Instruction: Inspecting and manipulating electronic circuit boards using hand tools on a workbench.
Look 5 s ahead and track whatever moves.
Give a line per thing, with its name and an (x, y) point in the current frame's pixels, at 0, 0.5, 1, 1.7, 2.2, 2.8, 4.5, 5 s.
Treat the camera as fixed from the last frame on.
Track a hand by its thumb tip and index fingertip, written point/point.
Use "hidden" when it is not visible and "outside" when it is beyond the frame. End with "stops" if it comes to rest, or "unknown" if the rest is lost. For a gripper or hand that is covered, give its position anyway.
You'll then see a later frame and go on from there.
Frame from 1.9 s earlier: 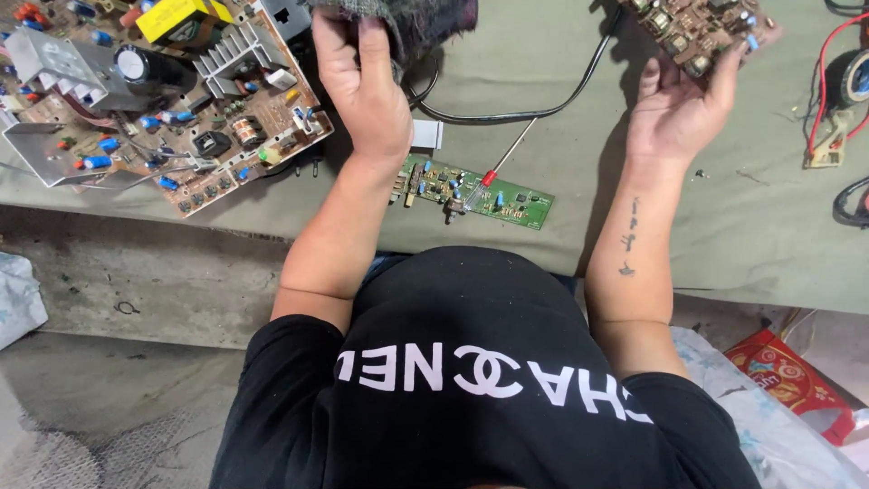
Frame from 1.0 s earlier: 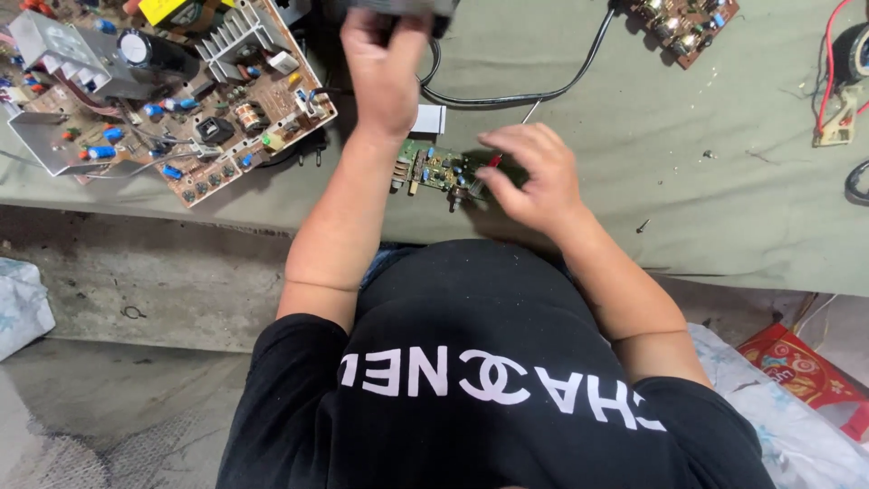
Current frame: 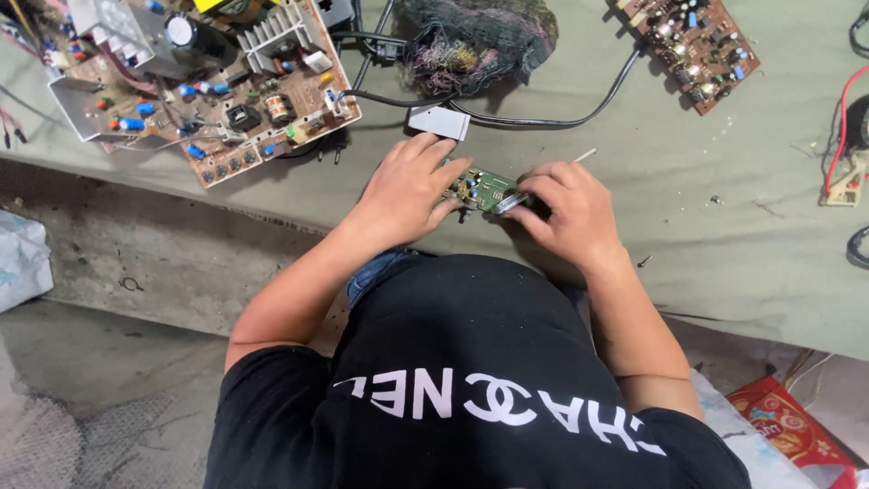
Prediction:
long green circuit board with copper underside: (489, 192) (496, 191) (485, 131) (465, 73) (548, 118) (553, 123) stops
small red and clear screwdriver: (527, 192) (683, 176) (697, 177) (656, 160) (717, 170) (623, 116) (589, 145) (589, 145)
small white box: (439, 122) (439, 122) (439, 122) (439, 122) (439, 122) (449, 119) (447, 78) (440, 100)
left hand: (454, 202)/(463, 160) (444, 209)/(459, 168) (455, 180)/(444, 160) (439, 153)/(439, 131) (524, 161)/(540, 139) (445, 140)/(459, 96) (490, 141)/(488, 110) (483, 150)/(492, 121)
right hand: (507, 210)/(521, 189) (714, 161)/(716, 156) (737, 160)/(732, 144) (694, 139)/(695, 126) (772, 158)/(759, 152) (615, 169)/(607, 136) unknown

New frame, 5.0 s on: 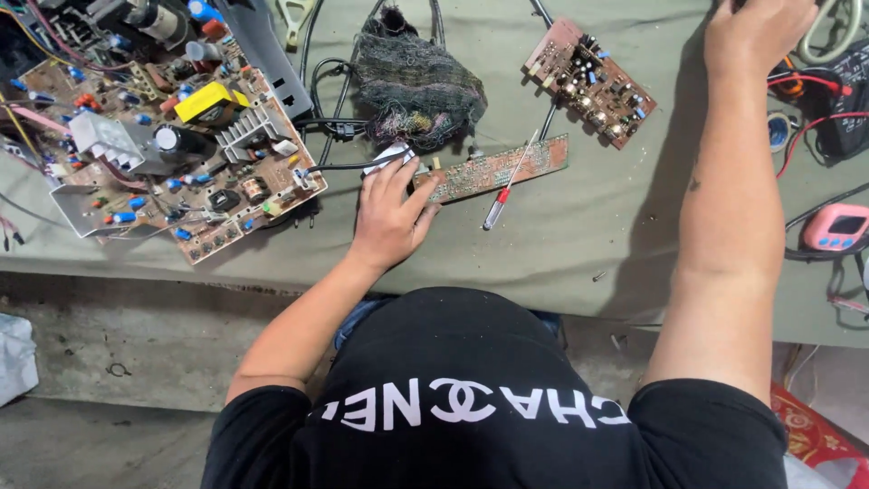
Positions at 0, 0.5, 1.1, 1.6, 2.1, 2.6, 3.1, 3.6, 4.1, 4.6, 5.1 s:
orange and black screwdriver: hidden (689, 84) (493, 264) (493, 286) (447, 271) (438, 272) (380, 262) (361, 227) (374, 245) (368, 242) (387, 244)
left hand: (435, 200)/(437, 176) (435, 202)/(435, 179) (474, 292)/(497, 280) (494, 306)/(498, 295) (444, 243)/(438, 235) (437, 240)/(425, 247) (405, 238)/(405, 215) (394, 201)/(410, 223) (423, 211)/(419, 232) (416, 208)/(418, 225) (433, 211)/(436, 223)
right hand: outside (728, 26)/(713, 57) (495, 192)/(501, 184) (465, 293)/(451, 262) (403, 301)/(427, 220) (417, 289)/(429, 242) (464, 238)/(454, 227) (449, 201)/(459, 159) (449, 205)/(459, 161) stops

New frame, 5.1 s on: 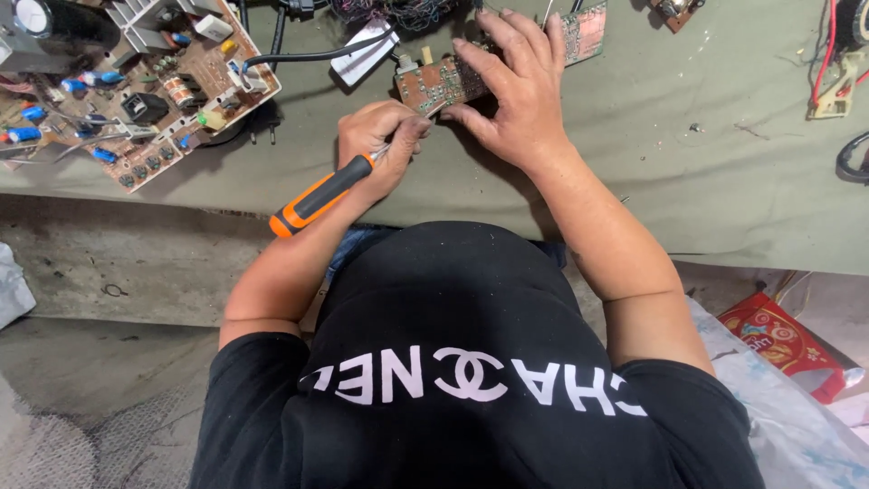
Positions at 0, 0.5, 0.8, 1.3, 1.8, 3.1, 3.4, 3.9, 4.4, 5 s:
long green circuit board with copper underside: (494, 64) (493, 68) (493, 68) (493, 68) (493, 68) (480, 76) stops
small red and clear screwdriver: (549, 9) (549, 9) (522, 98) (492, 167) (402, 149) (364, 142) (363, 142) (382, 143) stops
orange and black screwdriver: (364, 163) (480, 229) (758, 139) (724, 45) (718, 31) stops
left hand: (422, 118)/(427, 133) (466, 153)/(457, 155) (504, 161)/(537, 137) (488, 208)/(498, 211) (418, 150)/(412, 132) (401, 130)/(382, 136) (402, 128)/(377, 137) (417, 127)/(398, 138) stops
right hand: (437, 110)/(457, 44) (463, 230)/(441, 213) (721, 104)/(738, 107) (744, 68)/(745, 3) (471, 114)/(498, 30) (448, 101)/(472, 37) stops

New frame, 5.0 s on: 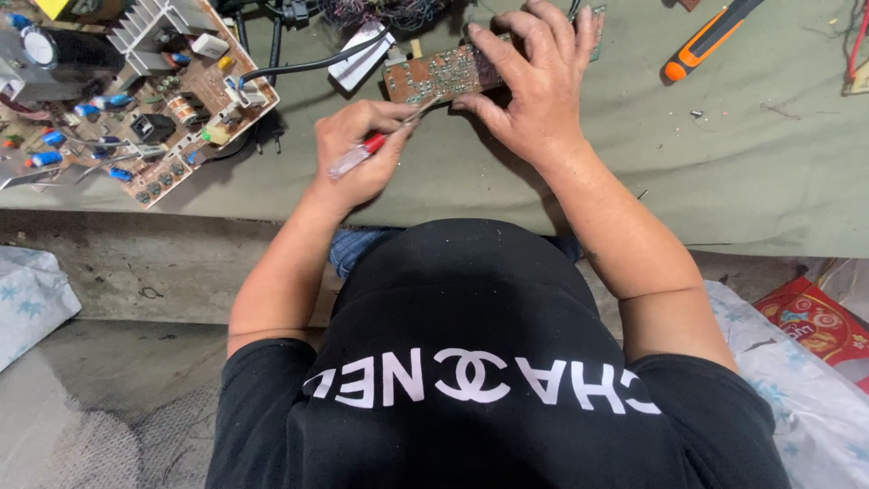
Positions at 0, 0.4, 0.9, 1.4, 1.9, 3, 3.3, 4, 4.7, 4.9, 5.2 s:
small red and clear screwdriver: (379, 140) (365, 142) (375, 137) (377, 141) (364, 138) (364, 142) (369, 140) (373, 139) (380, 144) (400, 162) (422, 147)
left hand: (413, 123)/(398, 133) (400, 125)/(380, 138) (411, 121)/(388, 134) (410, 122)/(391, 137) (398, 119)/(377, 135) (401, 123)/(380, 137) (402, 122)/(384, 137) (406, 121)/(387, 136) (408, 125)/(391, 142) (419, 139)/(407, 154) (426, 138)/(416, 154)

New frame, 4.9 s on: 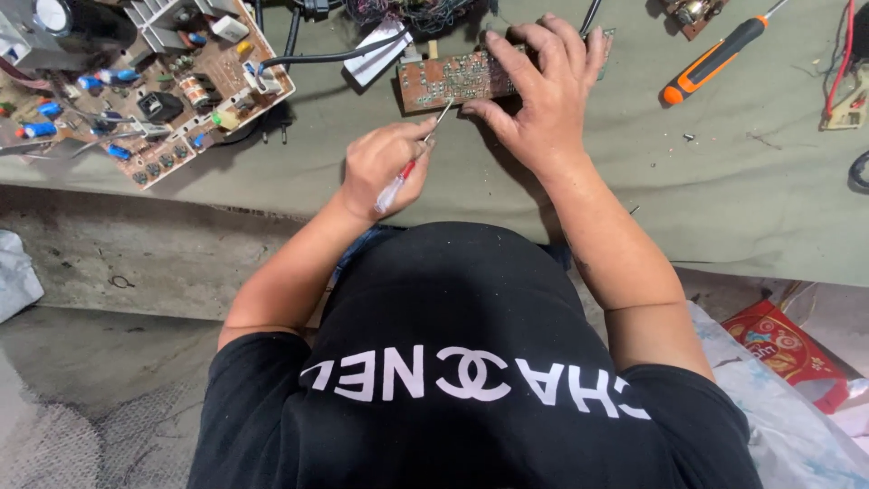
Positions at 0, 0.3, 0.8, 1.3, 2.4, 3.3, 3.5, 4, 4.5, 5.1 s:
small red and clear screwdriver: (410, 164) (433, 151) (440, 146) (438, 149) (438, 145) (431, 153) (432, 153) (420, 152) (397, 145) (390, 150)
left hand: (430, 142)/(418, 156) (437, 142)/(427, 158) (432, 146)/(433, 161) (432, 149)/(435, 156) (438, 135)/(432, 156) (438, 136)/(428, 153) (440, 135)/(428, 153) (438, 128)/(428, 143) (419, 122)/(410, 132) (409, 127)/(400, 142)

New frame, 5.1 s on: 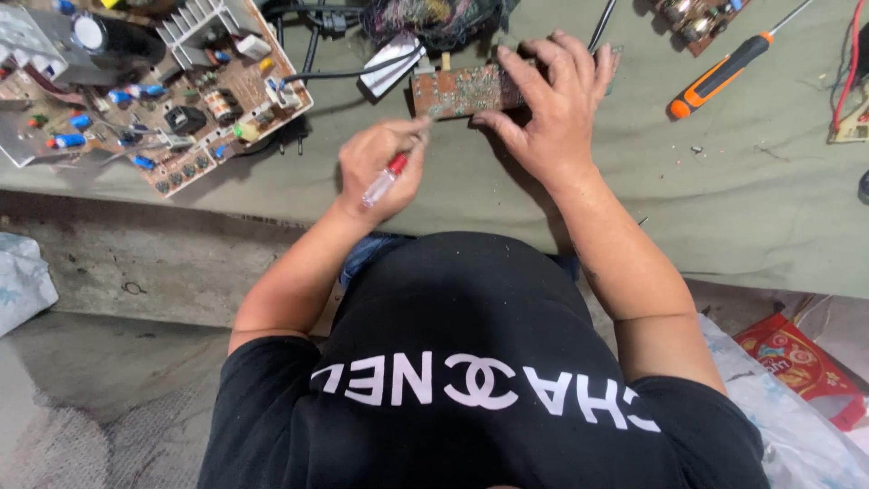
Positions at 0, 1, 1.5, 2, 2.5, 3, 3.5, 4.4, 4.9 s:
small red and clear screwdriver: (402, 159) (497, 171) (538, 154) (507, 164) stops
left hand: (421, 137)/(412, 151) (483, 177)/(500, 149) (466, 109)/(470, 67) stops
right hand: (474, 118)/(501, 53) (490, 180)/(494, 170) (526, 156)/(521, 143) (497, 174)/(492, 163) (503, 172)/(495, 164) stops

